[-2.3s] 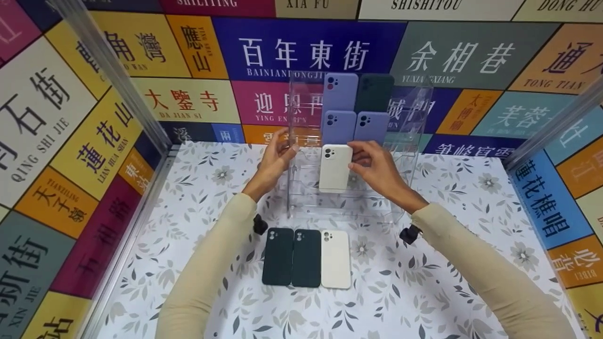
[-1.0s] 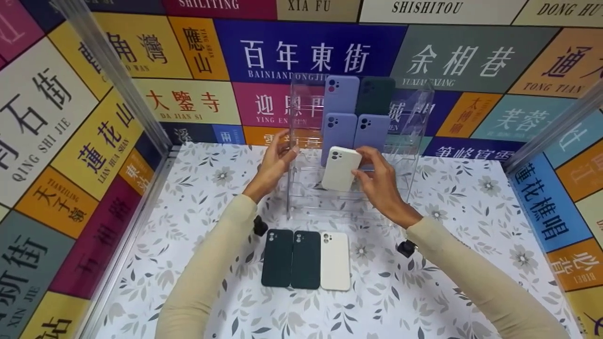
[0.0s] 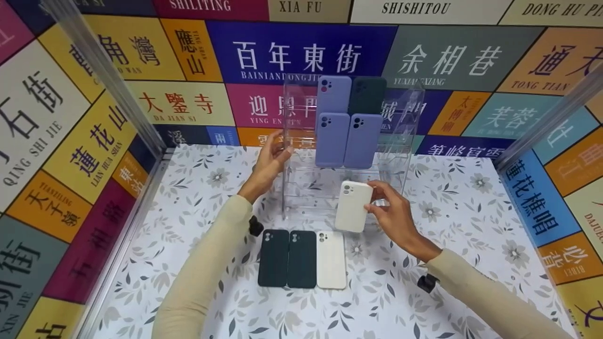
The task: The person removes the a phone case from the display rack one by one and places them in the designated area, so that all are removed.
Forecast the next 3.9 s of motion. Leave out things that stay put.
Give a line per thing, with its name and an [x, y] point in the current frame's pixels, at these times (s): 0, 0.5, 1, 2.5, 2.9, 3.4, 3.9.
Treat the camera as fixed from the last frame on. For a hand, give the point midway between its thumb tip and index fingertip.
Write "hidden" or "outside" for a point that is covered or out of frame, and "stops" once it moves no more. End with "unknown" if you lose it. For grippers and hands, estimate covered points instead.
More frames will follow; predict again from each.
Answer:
white phone case: [353, 206] [365, 222] [373, 239] [359, 258] stops
right hand: [371, 190] [383, 204] [390, 219] [371, 235] stops

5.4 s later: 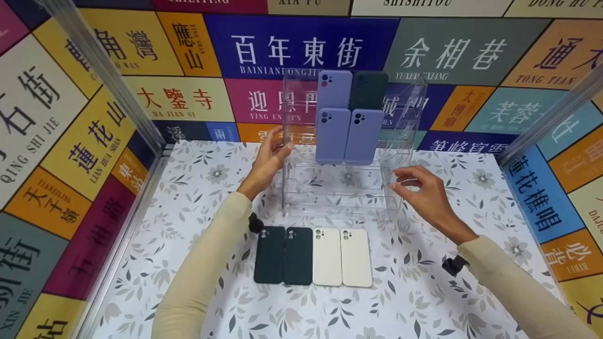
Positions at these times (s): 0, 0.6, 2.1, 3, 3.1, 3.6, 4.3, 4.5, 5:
purple phone case: [363, 137] [363, 137] [363, 136] [363, 138] [364, 139] [365, 141] [379, 137] [378, 144] [378, 163]
right hand: [397, 175] [400, 150] [385, 120] [384, 121] [384, 122] [384, 125] [404, 124] [403, 132] [401, 149]

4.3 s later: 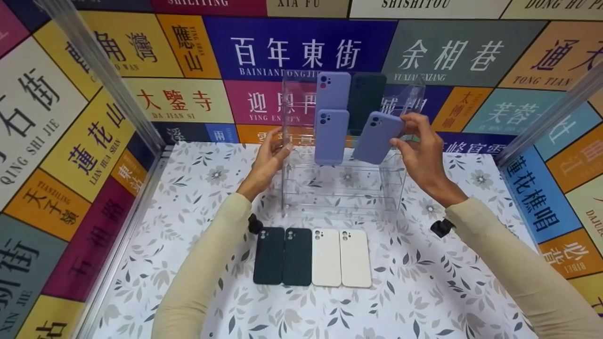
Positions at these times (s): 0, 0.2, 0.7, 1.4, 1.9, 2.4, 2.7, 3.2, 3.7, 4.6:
purple phone case: [378, 137] [376, 145] [377, 164] [378, 189] [383, 208] [391, 226] [393, 238] [392, 256] [386, 258] [380, 258]
right hand: [402, 125] [401, 133] [399, 150] [399, 175] [404, 193] [410, 210] [413, 219] [409, 232] [400, 234] [392, 234]

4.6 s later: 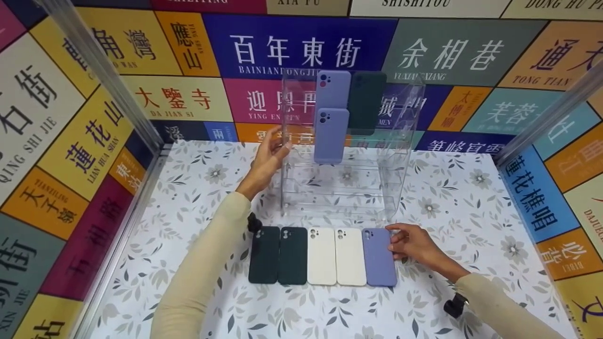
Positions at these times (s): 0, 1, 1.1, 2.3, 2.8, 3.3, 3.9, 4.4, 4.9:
right hand: [391, 234] [390, 234] [391, 232] [406, 181] [400, 166] [392, 151] [374, 138] [363, 127] [355, 117]

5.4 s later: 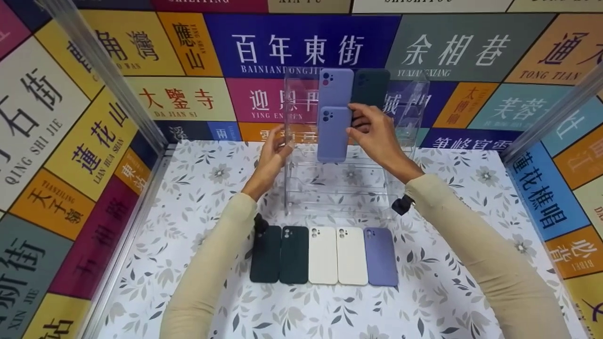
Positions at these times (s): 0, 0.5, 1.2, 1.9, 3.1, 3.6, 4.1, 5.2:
purple phone case: [334, 135] [334, 136] [340, 130] [360, 146] [378, 192] [393, 203] [401, 218] [412, 252]
right hand: [353, 114] [352, 119] [361, 117] [382, 133] [399, 176] [414, 184] [420, 197] [426, 227]

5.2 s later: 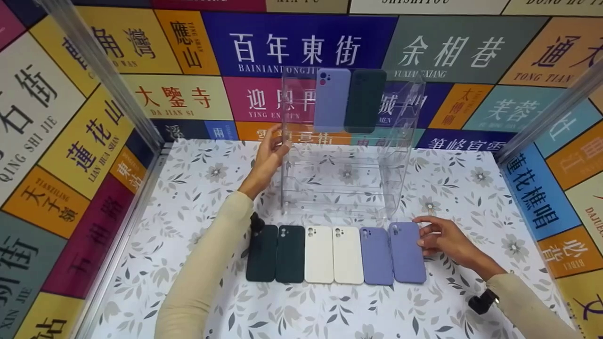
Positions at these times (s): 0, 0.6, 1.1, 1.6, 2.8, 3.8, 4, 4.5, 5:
right hand: [421, 226] [418, 231] [416, 233] [416, 233] [437, 166] [420, 124] [415, 120] [404, 109] [398, 93]

